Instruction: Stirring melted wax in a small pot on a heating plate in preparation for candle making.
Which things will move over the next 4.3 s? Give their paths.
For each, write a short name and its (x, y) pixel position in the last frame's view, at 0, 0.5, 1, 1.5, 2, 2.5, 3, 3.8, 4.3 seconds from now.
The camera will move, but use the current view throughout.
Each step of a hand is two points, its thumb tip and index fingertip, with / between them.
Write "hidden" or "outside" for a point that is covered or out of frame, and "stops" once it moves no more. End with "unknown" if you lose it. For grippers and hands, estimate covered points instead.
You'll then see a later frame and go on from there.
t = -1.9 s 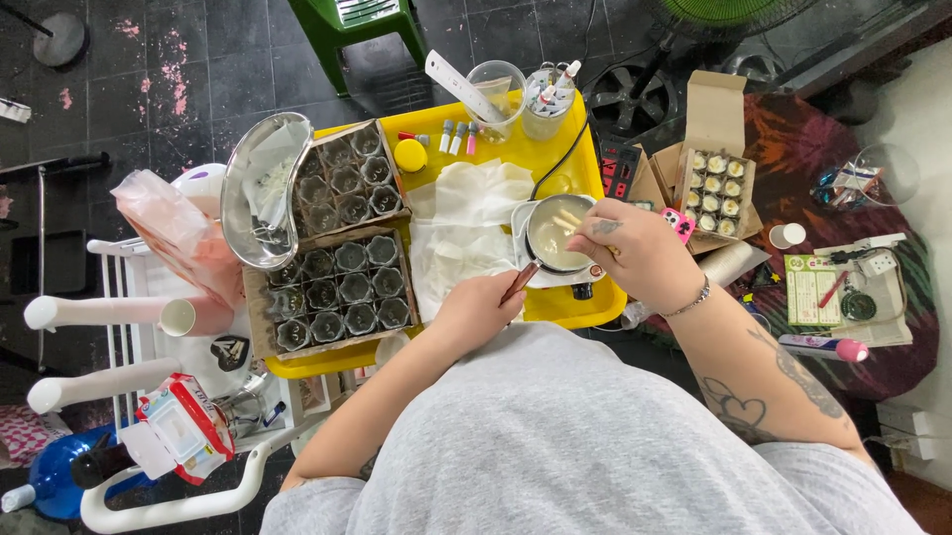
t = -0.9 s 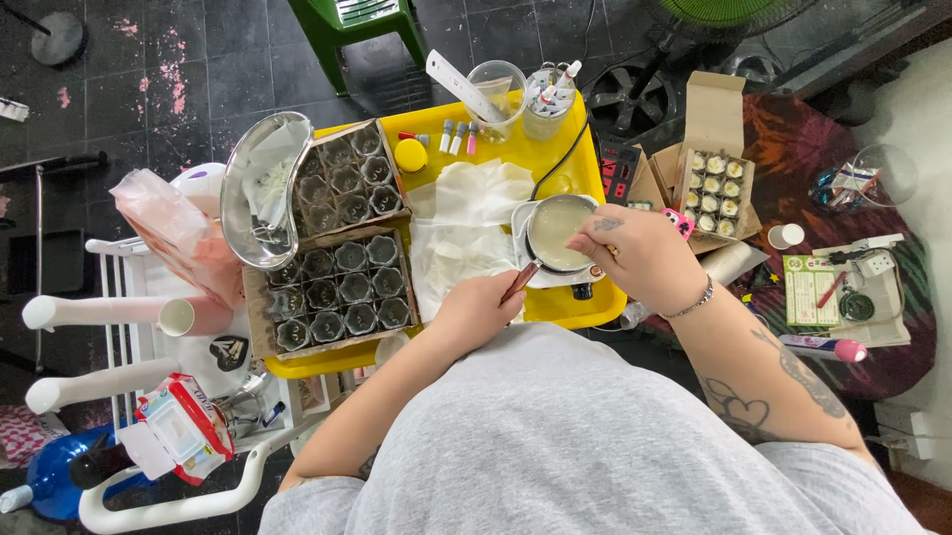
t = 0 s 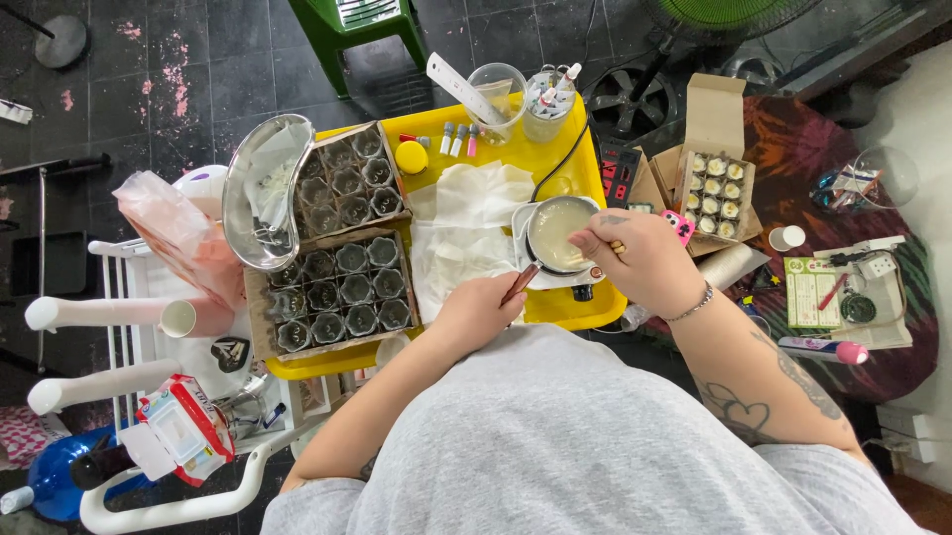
pair of wooden chopsticks: (589, 248) (590, 244) (586, 227) (574, 232) (576, 249) (589, 252) (600, 241) (590, 251) (594, 241)
right hand: (570, 241)/(589, 250) (573, 241)/(585, 242) (579, 236)/(586, 235) (575, 239)/(582, 239) (569, 243)/(579, 249) (578, 231)/(589, 239) (586, 232)/(593, 229) (576, 235)/(595, 246) (575, 231)/(593, 237)

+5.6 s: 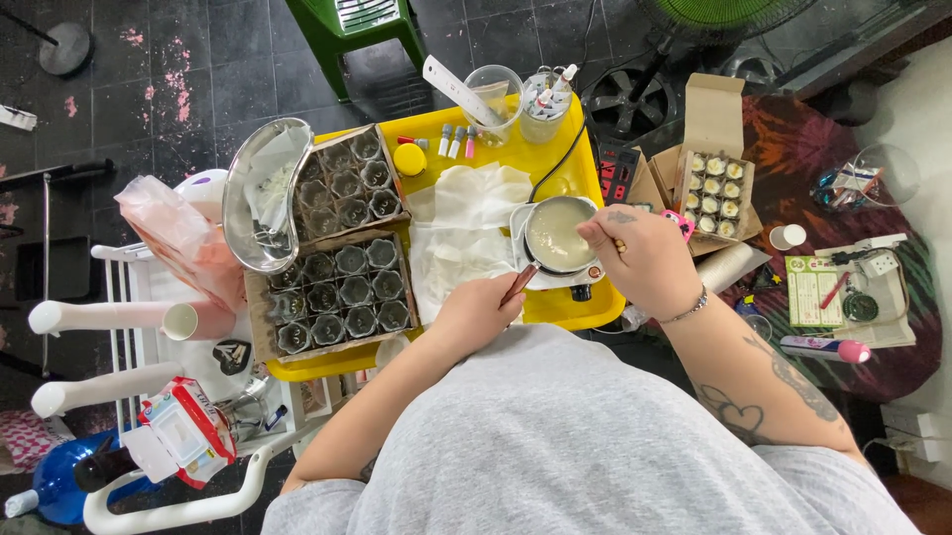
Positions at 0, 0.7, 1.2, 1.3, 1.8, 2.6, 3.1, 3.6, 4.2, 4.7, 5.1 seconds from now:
pair of wooden chopsticks: (597, 242) (594, 248) (593, 241) (595, 247) (593, 237) (608, 234) (621, 281) (581, 263) (591, 288) (596, 244) (596, 251)
right hand: (581, 231)/(592, 233) (581, 225)/(596, 236) (577, 233)/(589, 237) (577, 230)/(593, 239) (578, 231)/(592, 233) (620, 240)/(627, 245) (614, 319)/(629, 308) (582, 271)/(593, 276) (574, 310)/(589, 306) (598, 234)/(609, 247) (576, 244)/(591, 246)

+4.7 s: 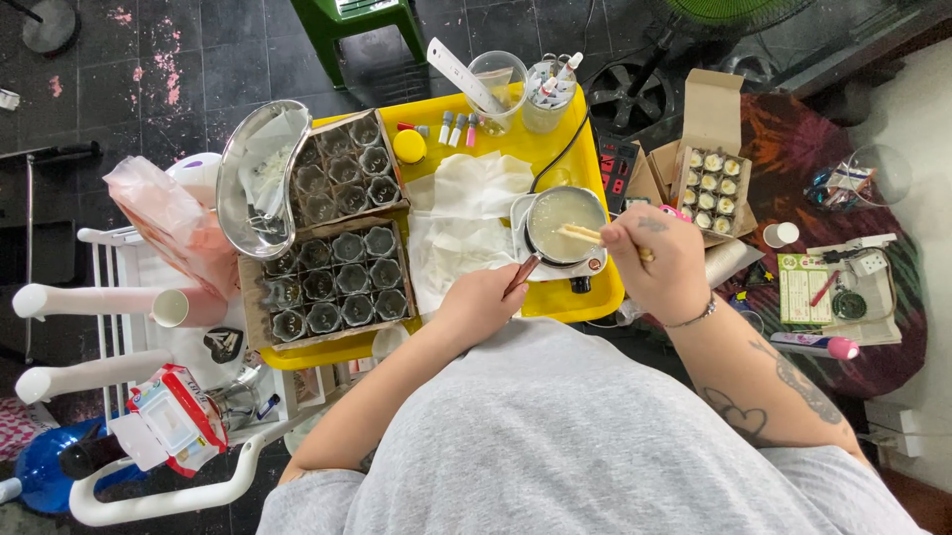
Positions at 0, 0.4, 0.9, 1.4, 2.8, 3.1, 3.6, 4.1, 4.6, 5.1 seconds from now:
pair of wooden chopsticks: (598, 238) (597, 245) (607, 217) (587, 218) (613, 215) (637, 193) (669, 217) (641, 240) (633, 241) (598, 234)
right hand: (601, 228)/(611, 241) (578, 237)/(592, 240) (593, 211)/(612, 221) (583, 223)/(588, 219) (636, 187)/(633, 213) (704, 146)/(680, 185) (749, 177)/(716, 213) (732, 216)/(694, 248) (652, 223)/(648, 247) (606, 244)/(609, 245)

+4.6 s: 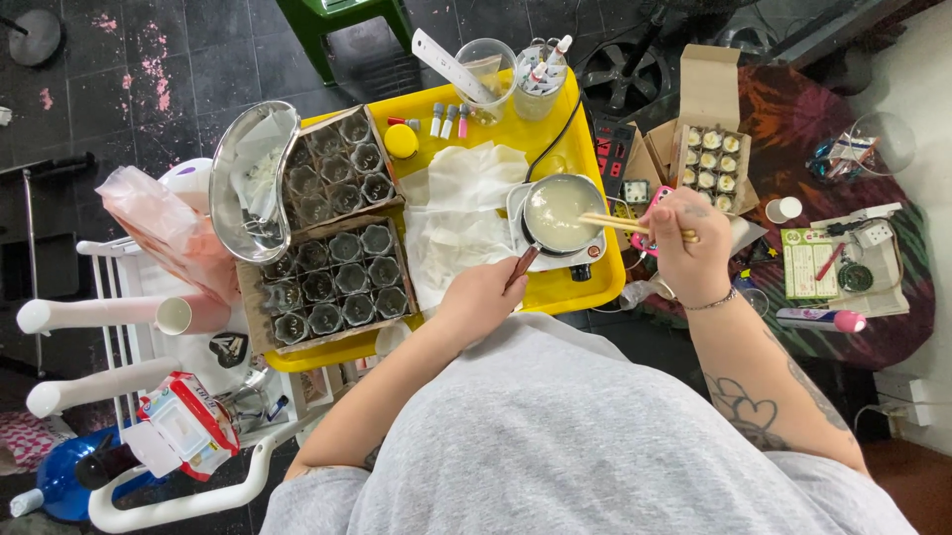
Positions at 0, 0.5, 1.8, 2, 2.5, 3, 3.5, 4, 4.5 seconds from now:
pair of wooden chopsticks: (635, 224) (599, 219) (586, 222) (596, 225) (612, 221) (557, 214) (563, 218) (496, 161) (594, 174)
left hand: (522, 281)/(513, 283) (517, 281)/(512, 281) (499, 285)/(500, 276) (501, 284)/(503, 270) (507, 275)/(502, 273) stops
right hand: (653, 205)/(650, 230) (608, 229)/(611, 230) (590, 229)/(593, 229) (604, 232)/(608, 229) (618, 226)/(620, 229) (558, 224)/(560, 219) (544, 214)/(555, 213) (465, 171)/(484, 173) (595, 127)/(605, 163)

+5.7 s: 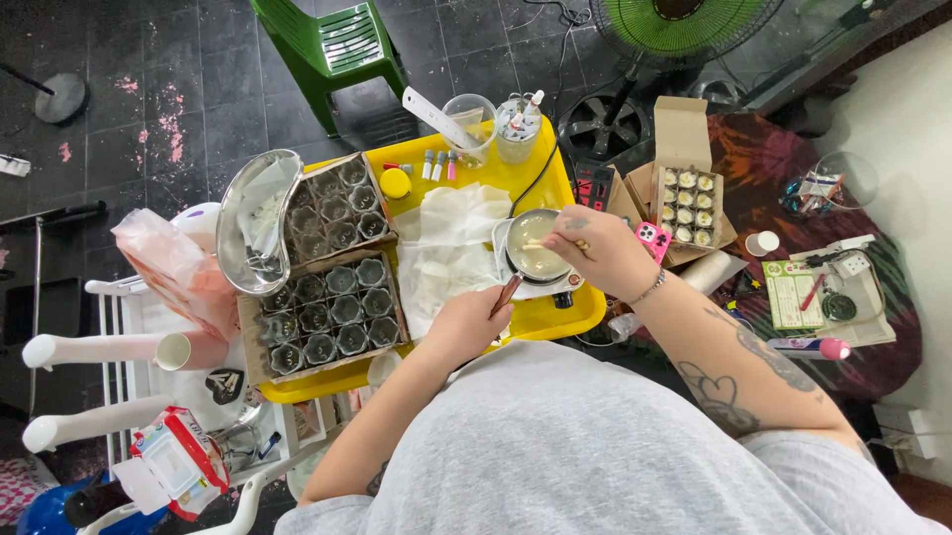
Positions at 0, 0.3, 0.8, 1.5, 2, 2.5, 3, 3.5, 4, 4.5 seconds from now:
pair of wooden chopsticks: (553, 242) (582, 229) (547, 229) (554, 232) (560, 265) (574, 268) (586, 250) (568, 245) (551, 251) (546, 267)
right hand: (545, 243)/(552, 243) (566, 212)/(582, 221) (537, 223)/(548, 223) (548, 229)/(558, 230) (558, 268)/(563, 269) (565, 267)/(571, 275) (572, 237)/(583, 243) (560, 254)/(570, 255) (544, 280)/(555, 271) (543, 282)/(551, 277)

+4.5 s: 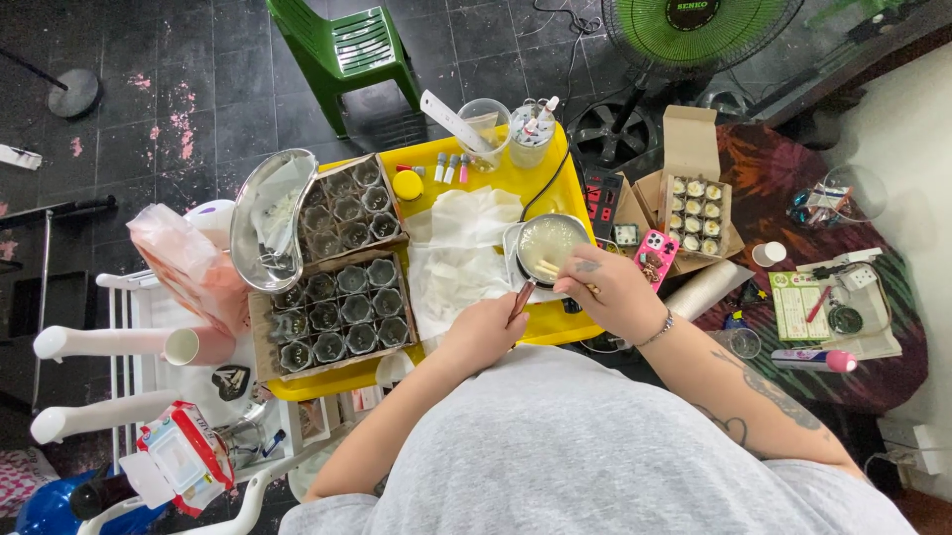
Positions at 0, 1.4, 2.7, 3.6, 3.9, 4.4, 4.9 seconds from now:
pair of wooden chopsticks: (559, 273) (565, 255) (562, 259) (571, 245) (587, 270) (587, 255) (561, 255)
right hand: (556, 288)/(563, 284) (563, 267)/(566, 265) (561, 268)/(567, 267) (564, 256)/(570, 256) (576, 266)/(585, 264) (572, 257)/(581, 251) (563, 263)/(565, 261)

